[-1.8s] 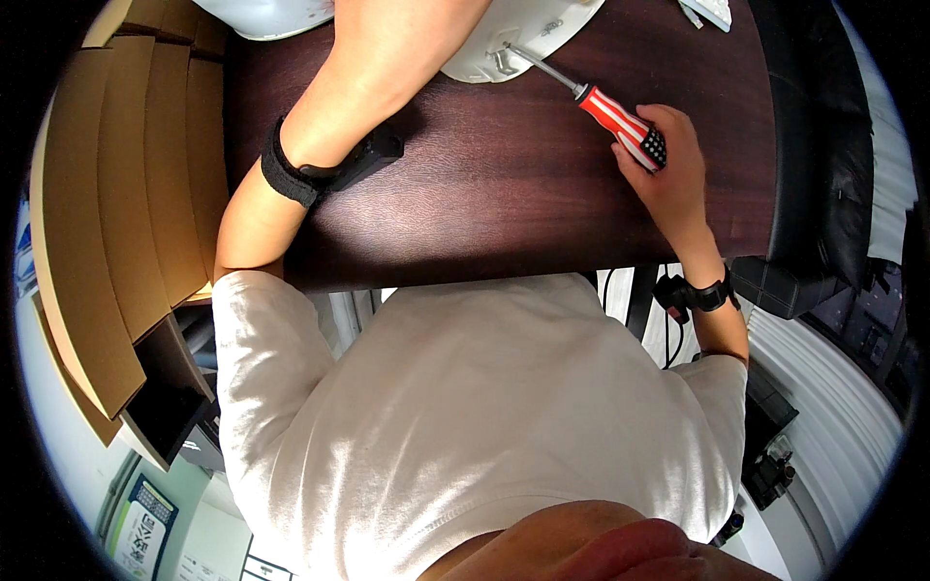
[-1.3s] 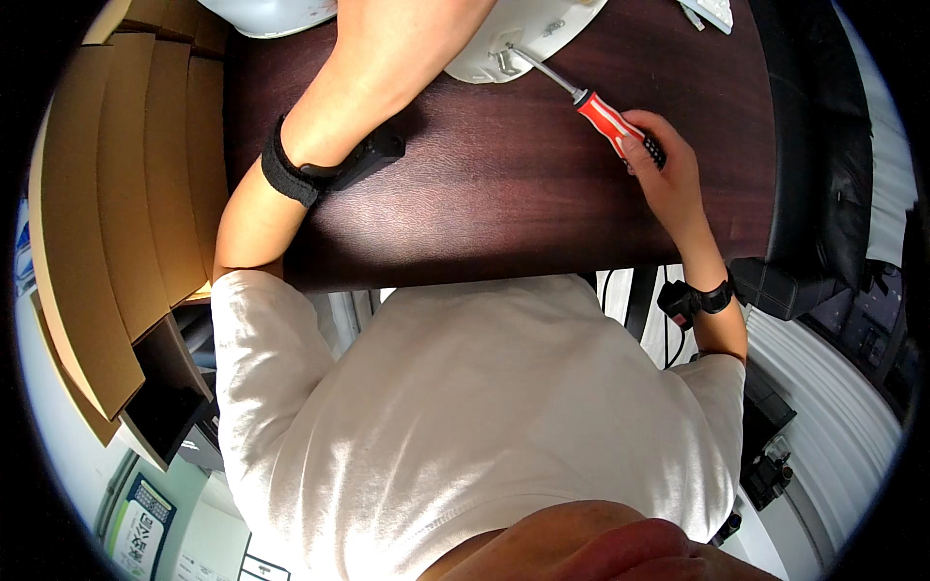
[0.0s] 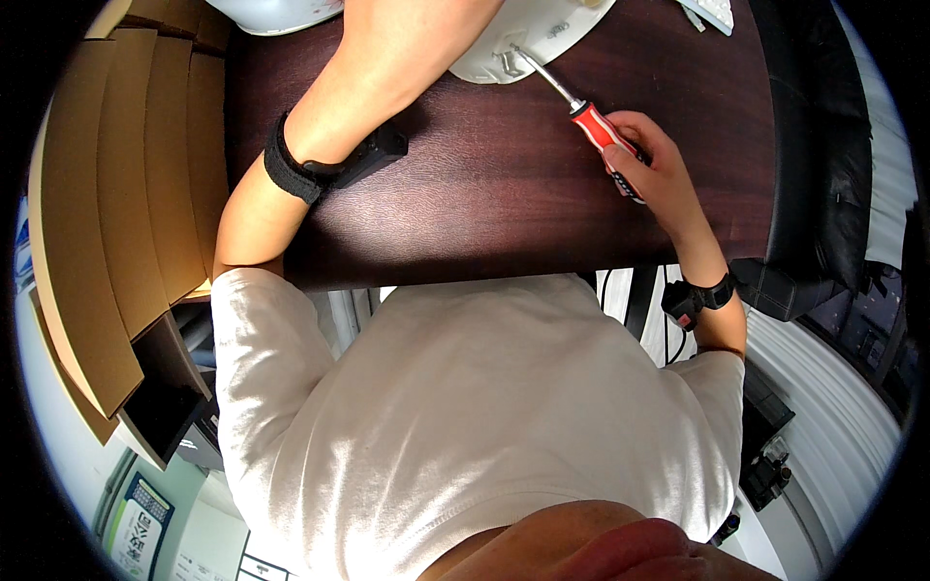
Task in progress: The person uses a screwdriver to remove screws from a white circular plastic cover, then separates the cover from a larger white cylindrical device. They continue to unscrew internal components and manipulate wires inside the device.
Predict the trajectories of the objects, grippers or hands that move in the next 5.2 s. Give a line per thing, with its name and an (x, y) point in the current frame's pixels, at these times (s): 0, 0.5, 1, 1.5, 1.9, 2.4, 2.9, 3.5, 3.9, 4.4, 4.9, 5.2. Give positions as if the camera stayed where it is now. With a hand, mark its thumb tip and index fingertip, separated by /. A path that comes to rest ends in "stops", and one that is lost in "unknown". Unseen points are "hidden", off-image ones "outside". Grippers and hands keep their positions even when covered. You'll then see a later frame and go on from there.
red and white handled screwdriver: (587, 119) (621, 127) (631, 134) (642, 124) (644, 130) (668, 125) (674, 121) (672, 123) (665, 114) (664, 113) (677, 111) (682, 108)
white round cooker lid with steam vent: (523, 23) (519, 24) (506, 39) (515, 28) (515, 28) (515, 28) (515, 28) (515, 28) (515, 28) (515, 29) (525, 20) (523, 4)
left hand: outside outside outside (516, 2)/outside (554, 72)/(549, 59) (563, 72)/(548, 58) (514, 150)/(563, 91) (557, 121)/(567, 78) (557, 117)/(579, 76) (511, 133)/(559, 99) (540, 85)/(582, 54) (532, 59)/(564, 26)
right hand: (604, 146)/(598, 126) (636, 158)/(636, 135) (653, 163)/(653, 134) (663, 153)/(667, 124) (669, 162)/(670, 132) (689, 155)/(688, 130) (691, 147)/(688, 126) (686, 148)/(686, 127) (681, 143)/(680, 119) (681, 141)/(680, 119) (690, 138)/(689, 116) (693, 136)/(691, 112)

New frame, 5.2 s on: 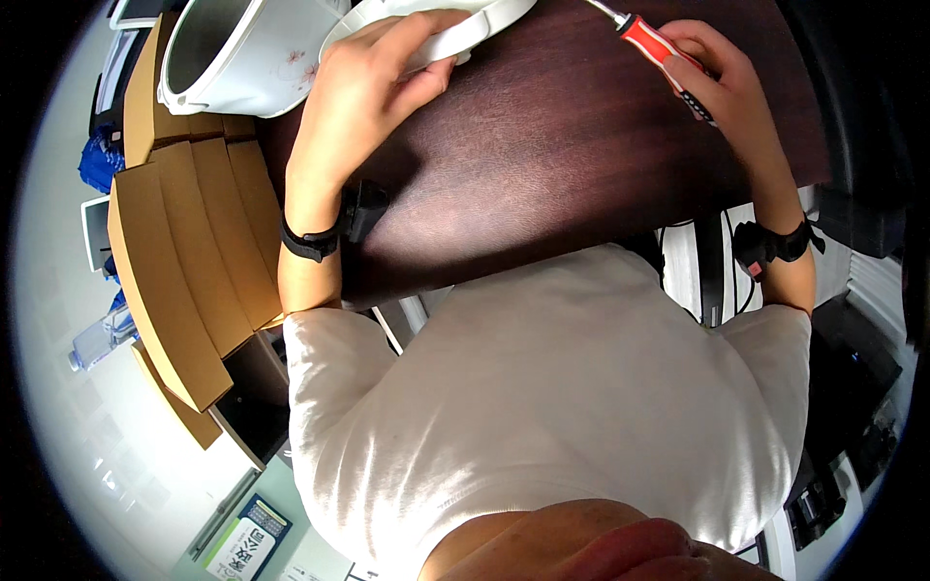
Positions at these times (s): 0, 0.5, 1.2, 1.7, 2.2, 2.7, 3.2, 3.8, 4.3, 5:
red and white handled screwdriver: (641, 35) (635, 32) (625, 25) outside outside outside outside outside outside outside
white round cooker lid with steam vent: (432, 19) (444, 25) (452, 41) stops
left hand: (444, 67)/(456, 24) (479, 99)/(494, 65) (490, 143)/(499, 111) (333, 24)/(321, 16) (233, 13)/(242, 20) (244, 2)/(237, 7) (260, 0)/(246, 9) outside (401, 12)/outside (401, 12)/(399, 0)
right hand: (665, 60)/(655, 35) (661, 58)/(652, 36) (651, 43)/(642, 29) outside outside outside outside outside (558, 4)/outside (609, 4)/outside

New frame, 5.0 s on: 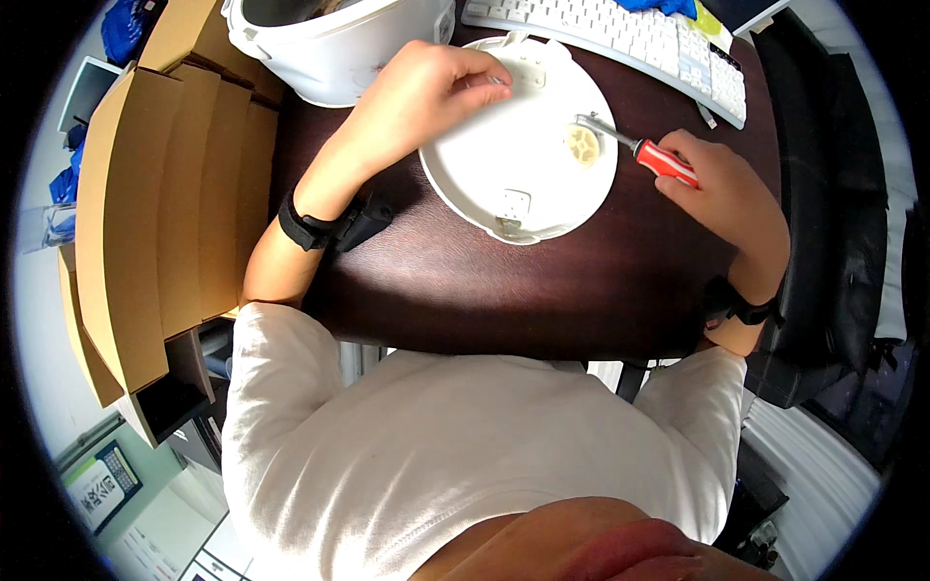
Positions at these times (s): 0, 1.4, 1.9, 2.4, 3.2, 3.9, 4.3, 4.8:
red and white handled screwdriver: (645, 153) (678, 140) (677, 143) (663, 199) (660, 169) (729, 139) (744, 137) (741, 147)
white round cooker lid with steam vent: (517, 141) (517, 141) (517, 141) (517, 141) (517, 141) (556, 142) (662, 157) (675, 169)
white cylindrical rice cooker body: (341, 36) (341, 36) (341, 36) (341, 36) (341, 36) (341, 36) (341, 36) (351, 20)
left hand: (504, 92)/(505, 76) (564, 104)/(559, 90) (527, 48)/(525, 42) (525, 143)/(542, 125) (518, 148)/(527, 116) (468, 115)/(468, 98) (613, 121)/(589, 103) (418, 10)/outside
right hand: (661, 177)/(668, 153) (691, 171)/(695, 144) (695, 176)/(693, 142) (684, 244)/(688, 185) (678, 213)/(673, 153) (731, 182)/(732, 128) (746, 181)/(749, 129) (745, 189)/(750, 134)

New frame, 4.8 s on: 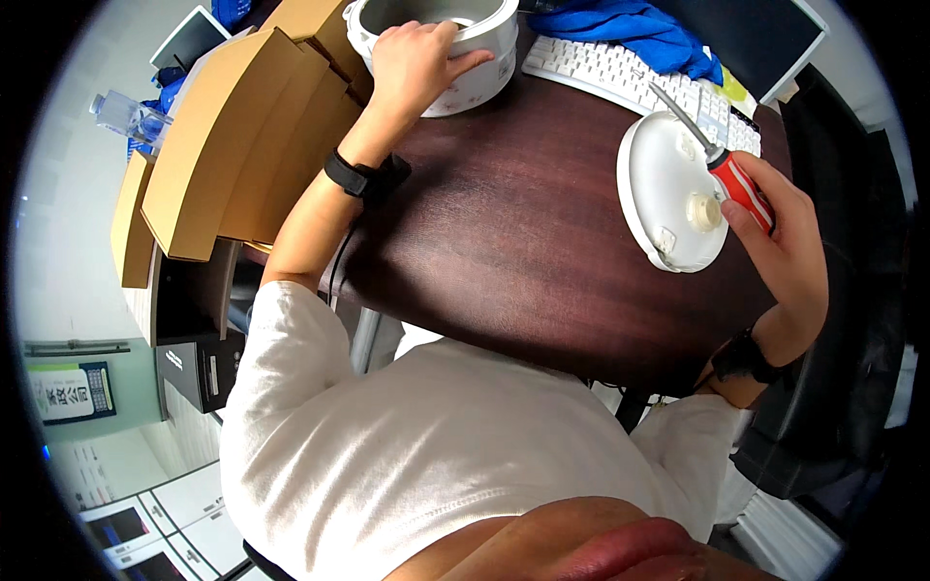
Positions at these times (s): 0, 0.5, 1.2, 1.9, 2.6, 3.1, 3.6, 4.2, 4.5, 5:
red and white handled screwdriver: (722, 166) (722, 167) (698, 174) (680, 177) (600, 159) (583, 161) (575, 148) (581, 157) stops
white cylindrical rice cooker body: (439, 46) (458, 45) (460, 66) (467, 57) (455, 48) (444, 62) (440, 65) (437, 69) (442, 69) (455, 54)
white round vented base cover: hidden (467, 107) (485, 151) (500, 137) (501, 133) (504, 141) (502, 140) (500, 139) (504, 137) (497, 139)
left hand: (487, 50)/(448, 31) outside outside outside outside (343, 12)/(379, 9) (316, 23)/(380, 9) (329, 14)/(375, 1) (318, 19)/(370, 5) outside
right hand: (726, 201)/(730, 154) (728, 204)/(733, 159) (708, 212)/(711, 164) (693, 216)/(696, 168) (612, 194)/(620, 161) (599, 198)/(604, 161) (588, 183)/(593, 146) (590, 183)/(596, 163) (591, 194)/(596, 167) (592, 195)/(594, 166)

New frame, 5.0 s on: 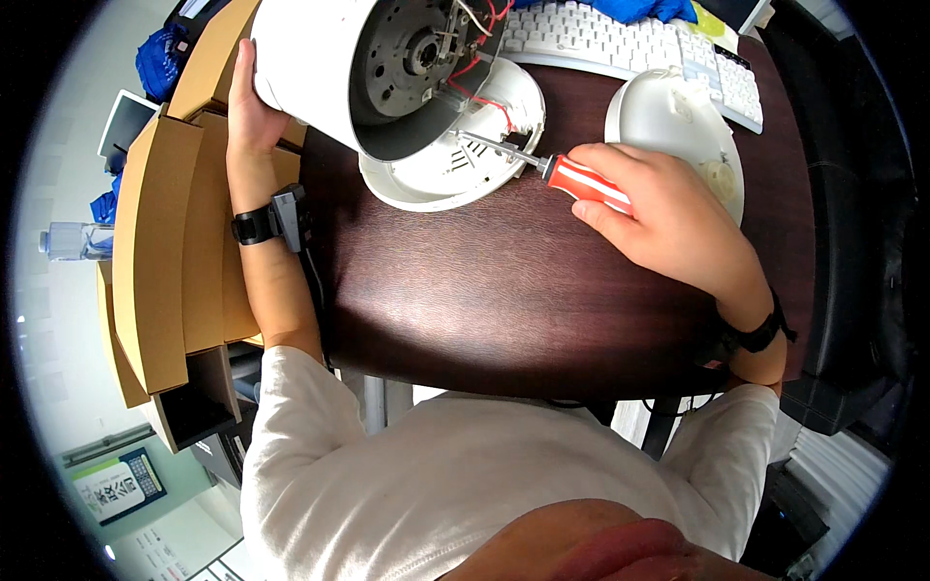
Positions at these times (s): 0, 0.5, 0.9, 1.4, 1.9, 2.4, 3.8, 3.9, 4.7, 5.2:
red and white handled screwdriver: (555, 170) (561, 161) (589, 156) (600, 160) (561, 173) (461, 217) (630, 233) (626, 231) (608, 227) (601, 234)
white cylindrical rice cooker body: (378, 65) (384, 61) (387, 47) (404, 34) (410, 36) (416, 79) hidden hidden (422, 94) (412, 118)
white round vented base cover: (455, 148) (455, 148) (448, 141) (445, 134) (446, 127) (454, 132) (510, 229) (508, 228) (500, 227) (500, 227)
left hand: (240, 45)/(277, 29) (246, 38)/(280, 27) (283, 29)/(270, 14) (339, 48)/outside (321, 3)/outside (319, 1)/outside unknown
right hand: (583, 208)/(577, 169) (582, 208)/(578, 160) (609, 201)/(615, 168) (622, 208)/(633, 178) (580, 216)/(583, 175) (472, 259)/(467, 199) (625, 268)/(614, 210) (625, 266)/(613, 210) (611, 262)/(604, 214) (606, 266)/(599, 221)

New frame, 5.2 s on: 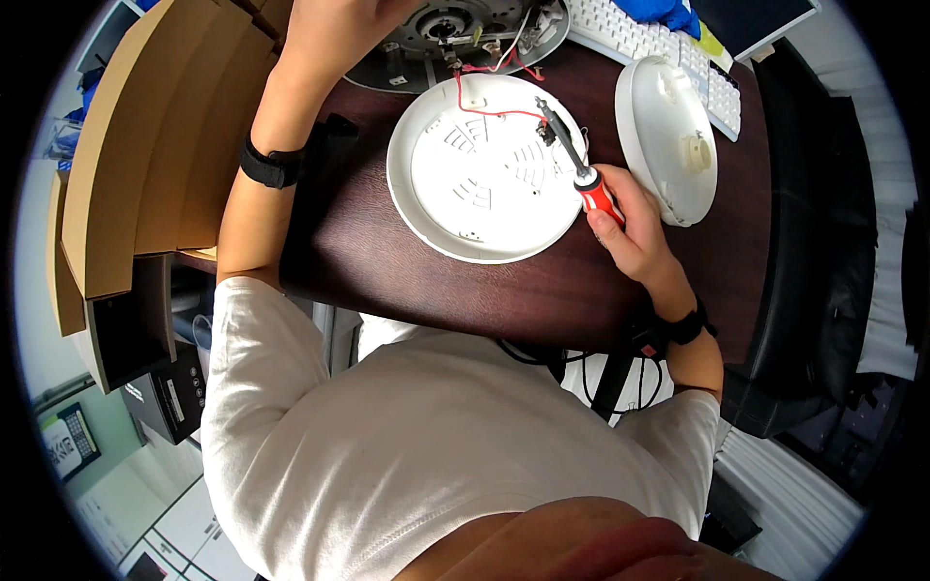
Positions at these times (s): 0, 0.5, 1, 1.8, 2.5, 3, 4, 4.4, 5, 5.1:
white cylindrical rice cooker body: (450, 32) (442, 24) (431, 9) (422, 4) stops
left hand: outside outside outside (469, 56)/(478, 14) (444, 41)/(456, 13) (456, 48)/(466, 17) (462, 33)/(469, 13) (464, 29)/(466, 13) (453, 18)/(464, 11) (464, 21)/(468, 14)
right hand: (590, 210)/(586, 171) (590, 209)/(585, 172) (587, 206)/(584, 168) (572, 221)/(568, 180) stops

